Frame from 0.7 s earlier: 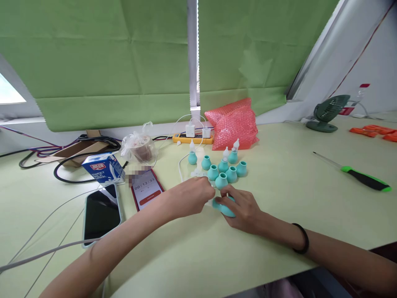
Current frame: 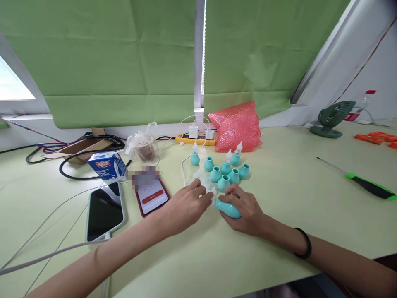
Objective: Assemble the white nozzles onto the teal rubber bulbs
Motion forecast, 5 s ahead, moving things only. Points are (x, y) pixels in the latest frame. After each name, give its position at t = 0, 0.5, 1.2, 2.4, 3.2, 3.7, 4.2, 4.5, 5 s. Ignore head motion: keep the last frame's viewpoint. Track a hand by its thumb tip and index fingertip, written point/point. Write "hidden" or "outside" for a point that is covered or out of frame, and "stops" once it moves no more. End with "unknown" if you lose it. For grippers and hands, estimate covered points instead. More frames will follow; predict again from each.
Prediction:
teal rubber bulb: (228, 209) (221, 219) (219, 216) (222, 221) (221, 246) (221, 240) (225, 208) (237, 189) (236, 188)
translucent white nozzle: (213, 200) (207, 213) (205, 212) (205, 222) (197, 205) (191, 195) (194, 195) hidden hidden
left hand: (211, 203)/(213, 201) (206, 213)/(207, 215) (201, 210)/(205, 213) (188, 195)/(189, 198) (213, 229)/(202, 250) (196, 192)/(194, 200) (191, 200)/(196, 193) (213, 240)/(224, 220) (208, 235)/(215, 211)
right hand: (223, 208)/(219, 201) (222, 217)/(215, 214) (219, 211)/(215, 215) (219, 224)/(215, 220) (214, 261)/(209, 248) (217, 250)/(213, 237) (222, 212)/(221, 206) (231, 189)/(235, 189) (237, 185)/(240, 184)

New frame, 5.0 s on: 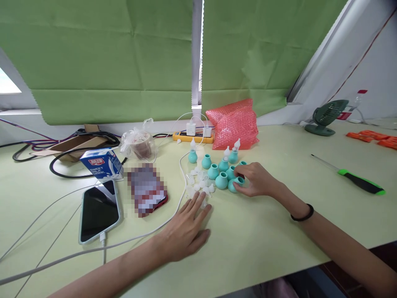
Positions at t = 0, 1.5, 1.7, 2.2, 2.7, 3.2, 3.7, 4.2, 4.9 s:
teal rubber bulb: (223, 166) (223, 224) (216, 231) (221, 223) (216, 215) (221, 217) (220, 219) (220, 220) (218, 225)
translucent white nozzle: (226, 154) (220, 232) (209, 233) (207, 212) (200, 207) (204, 209) (205, 208) (203, 208) (204, 215)
left hand: (206, 232)/(214, 209) (215, 241)/(213, 229) (218, 241)/(217, 221) (194, 202)/(202, 188) (192, 214)/(207, 197) (202, 212)/(209, 205) (203, 217)/(206, 217) (203, 213)/(205, 208) (200, 217)/(196, 224)
right hand: (235, 182)/(238, 181) (210, 232)/(210, 220) (209, 232)/(209, 231) (216, 227)/(211, 211) (208, 219)/(204, 205) (211, 218)/(215, 212) (212, 219)/(215, 215) (212, 218)/(214, 218) (210, 223)/(214, 224)

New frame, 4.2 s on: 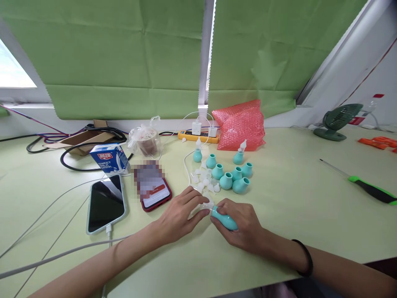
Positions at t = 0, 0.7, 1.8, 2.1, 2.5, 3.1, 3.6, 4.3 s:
teal rubber bulb: (225, 219) (223, 224) (225, 233) (233, 239) (233, 197) (222, 194) stops
teal rubber bulb: (238, 157) (238, 157) (238, 157) (238, 157) (238, 157) (238, 157) (238, 157) (229, 209)
translucent white nozzle: (208, 207) (208, 213) (210, 236) (210, 244) (200, 201) hidden hidden hidden
translucent white nozzle: (243, 146) (243, 146) (243, 146) (243, 146) (243, 146) (243, 146) (243, 146) (210, 204)
left hand: (208, 211)/(210, 206) (205, 215)/(201, 222) (219, 230)/(207, 239) (217, 225)/(203, 243) (196, 207)/(197, 194) (195, 207)/(202, 202) (196, 209)/(206, 208) (207, 212)/(198, 219)
right hand: (216, 217)/(219, 217) (215, 222)/(219, 223) (213, 250)/(220, 233) (229, 260)/(227, 236) (225, 201)/(229, 192) (227, 192)/(230, 189) (234, 156)/(235, 146) (229, 212)/(213, 208)

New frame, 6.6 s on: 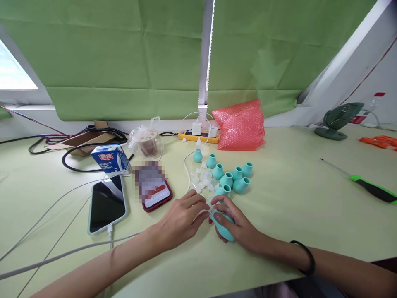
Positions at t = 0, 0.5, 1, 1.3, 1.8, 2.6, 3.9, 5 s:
teal rubber bulb: (223, 226) (224, 226) (224, 225) (223, 225) (226, 224) (227, 231) (227, 247) (229, 162)
translucent white nozzle: (210, 212) (211, 212) (211, 211) (211, 212) (208, 208) (210, 227) (200, 195) hidden
left hand: (208, 213)/(211, 212) (207, 220)/(203, 221) (206, 210)/(211, 207) (206, 215)/(204, 216) (200, 194)/(202, 199) (217, 229)/(208, 230) (201, 201)/(200, 191) (199, 210)/(200, 210)
right hand: (215, 211)/(213, 207) (215, 212)/(214, 208) (214, 212)/(214, 209) (212, 214)/(212, 210) (215, 212)/(215, 210) (214, 243)/(219, 227) (221, 262)/(215, 247) (228, 160)/(229, 155)

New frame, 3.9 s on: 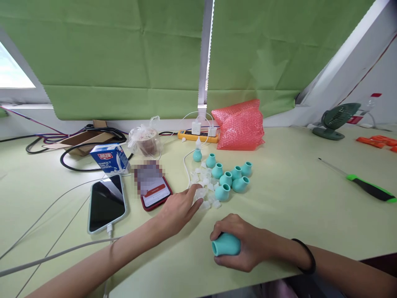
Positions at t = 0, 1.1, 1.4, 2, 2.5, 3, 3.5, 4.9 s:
teal rubber bulb: (226, 245) (229, 161) stops
teal rubber bulb: (197, 156) (197, 156) (197, 156) (203, 136) (229, 235) (229, 250) (228, 246) (223, 229)
translucent white nozzle: (198, 144) (198, 144) (198, 144) (217, 120) (208, 214) (212, 234) (209, 224) (211, 210)
left hand: (201, 200)/(199, 190) (198, 209)/(200, 209) (200, 212)/(201, 209) (205, 216)/(209, 203) (209, 211)/(199, 222) (202, 189)/(194, 212) (202, 191)/(207, 180) (207, 211)/(212, 209)
right hand: (221, 260)/(215, 245) (228, 160)/(228, 155) (211, 152)/(209, 135) (210, 127)/(209, 130) (217, 231)/(219, 229) (215, 250)/(212, 240) (212, 239)/(227, 240) (214, 224)/(227, 224)

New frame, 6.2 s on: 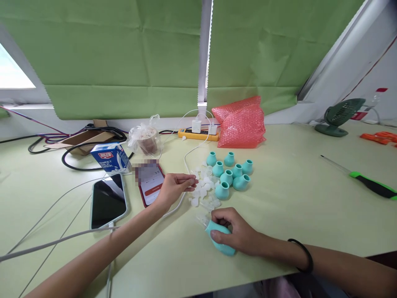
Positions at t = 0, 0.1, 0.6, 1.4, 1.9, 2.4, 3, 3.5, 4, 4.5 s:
teal rubber bulb: (221, 238) (221, 235) (224, 232) (225, 259) (215, 230) (245, 181) (242, 151) (241, 155) (238, 156) (238, 156)
translucent white nozzle: (203, 220) (204, 217) (202, 218) (197, 220) (207, 202) hidden hidden hidden hidden hidden
left hand: (197, 179)/(198, 179) (196, 179)/(199, 177) (214, 220)/(203, 233) (209, 204)/(191, 228) (201, 205)/(205, 193) (209, 217)/(213, 193) (207, 215)/(210, 193) (207, 216)/(210, 193) (205, 210)/(207, 189) (202, 211)/(202, 189)
right hand: (212, 235)/(224, 233) (212, 231)/(222, 231) (212, 240)/(211, 237) (217, 270)/(218, 264) (209, 241)/(206, 230) (240, 185)/(238, 173) (242, 149)/(244, 147) (241, 152)/(241, 148) (247, 141)/(245, 137) (209, 217)/(200, 210)

